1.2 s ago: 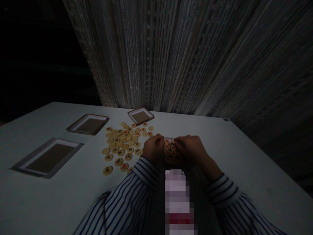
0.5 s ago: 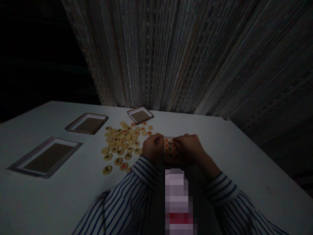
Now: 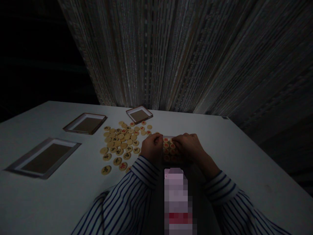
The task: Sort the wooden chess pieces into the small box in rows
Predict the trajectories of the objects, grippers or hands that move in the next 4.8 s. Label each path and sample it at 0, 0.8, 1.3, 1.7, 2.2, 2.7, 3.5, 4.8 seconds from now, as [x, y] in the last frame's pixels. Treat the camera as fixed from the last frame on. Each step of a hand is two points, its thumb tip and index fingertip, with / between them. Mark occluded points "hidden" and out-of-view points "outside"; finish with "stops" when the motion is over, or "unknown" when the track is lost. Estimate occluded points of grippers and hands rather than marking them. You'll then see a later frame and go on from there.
left hand: [160, 138]/[163, 136] [160, 138]/[163, 137] [164, 139]/[167, 139] [174, 146]/[173, 147] [166, 145]/[167, 142] [143, 112]/[143, 111] [142, 126]/[144, 126] [144, 123]/[146, 123]
right hand: [175, 141]/[173, 143] [175, 141]/[174, 144] [182, 136]/[179, 135] [185, 135]/[183, 136] [183, 137]/[181, 139] [176, 125]/[174, 124] [160, 118]/[160, 119] [161, 118]/[160, 119]

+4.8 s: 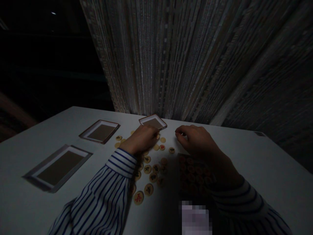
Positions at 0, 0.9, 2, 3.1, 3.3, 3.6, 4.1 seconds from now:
round wooden chess piece with red character: hidden [172, 132] [197, 153] [196, 168] [197, 170] [197, 169] [202, 162]
left hand: [157, 137]/[159, 136] [172, 136]/[175, 130] [203, 158]/[198, 149] [196, 166]/[194, 164] [197, 166]/[195, 165] [196, 166]/[198, 165] [184, 157]/[184, 156]
right hand: [178, 134]/[176, 134] [195, 141]/[191, 139] [216, 163]/[208, 163] [200, 175]/[192, 166] [200, 173]/[192, 168] [198, 174]/[193, 168] [204, 166]/[200, 161]

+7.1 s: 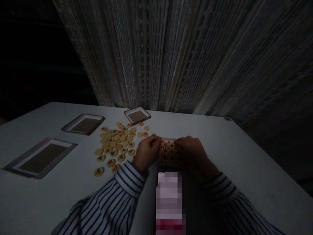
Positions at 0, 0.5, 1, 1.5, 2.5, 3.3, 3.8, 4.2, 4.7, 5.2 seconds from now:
left hand: [160, 139]/[162, 141] [160, 140]/[162, 141] [160, 140]/[163, 141] [160, 140]/[163, 141] [160, 139]/[162, 140] [158, 137]/[158, 138] [154, 117]/[154, 116] [140, 110]/[142, 109] [130, 122]/[134, 120] [126, 121]/[130, 117]
right hand: [177, 146]/[175, 146] [179, 145]/[178, 145] [179, 145]/[178, 146] [179, 145]/[178, 146] [179, 143]/[178, 144] [184, 137]/[182, 136] [189, 133]/[185, 128] [185, 131]/[183, 129] [156, 123]/[157, 121] [140, 124]/[142, 122]

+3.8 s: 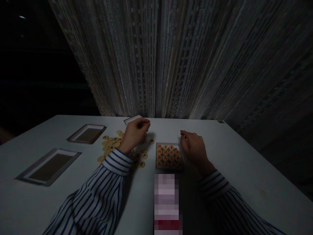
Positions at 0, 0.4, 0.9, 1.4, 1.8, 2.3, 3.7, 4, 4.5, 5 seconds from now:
round wooden chess piece with red character: [139, 131] [139, 131] [139, 131] [135, 129] [136, 130] [136, 129] [144, 125] [148, 126] [150, 128] [155, 128]
left hand: [150, 124]/[150, 124] [138, 119]/[139, 118] [130, 130]/[133, 127] [126, 129]/[130, 125] [125, 129]/[129, 124] [124, 128]/[128, 123] [148, 125]/[152, 127] [152, 126]/[156, 128] [156, 128]/[157, 128] [157, 127]/[161, 129]
right hand: [183, 137]/[180, 133] [179, 136]/[177, 133] [153, 130]/[154, 127] [139, 131]/[141, 129] [139, 131]/[140, 129] [139, 129]/[140, 128] [149, 131]/[150, 126] [154, 132]/[154, 127] [156, 133]/[155, 129] [159, 134]/[159, 129]

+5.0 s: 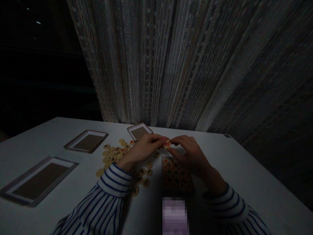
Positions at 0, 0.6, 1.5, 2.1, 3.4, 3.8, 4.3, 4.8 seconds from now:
round wooden chess piece with red character: [167, 144] [170, 145] [173, 149] [183, 150] [184, 160] stops
left hand: [167, 142]/[171, 143] [169, 143]/[169, 142] [171, 146]/[171, 148] [168, 146]/[168, 147] [167, 150]/[166, 151] stops
right hand: [169, 149]/[169, 144] [171, 149]/[169, 144] [174, 154]/[172, 148] [185, 153]/[181, 149] [186, 163]/[184, 161] stops

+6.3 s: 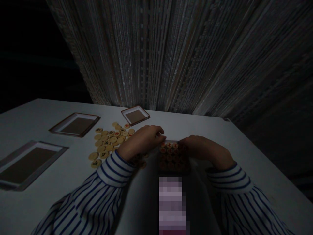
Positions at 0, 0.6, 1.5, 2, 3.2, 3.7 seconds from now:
left hand: [166, 137]/[164, 137] [165, 141]/[168, 143] [181, 164]/[185, 159] [180, 165]/[185, 159] [179, 158]/[183, 151] [180, 159]/[183, 152]
right hand: [186, 149]/[182, 151] [190, 154]/[184, 151] [193, 169]/[185, 161] [192, 169]/[186, 163] [189, 163]/[183, 152] [189, 163]/[183, 154]

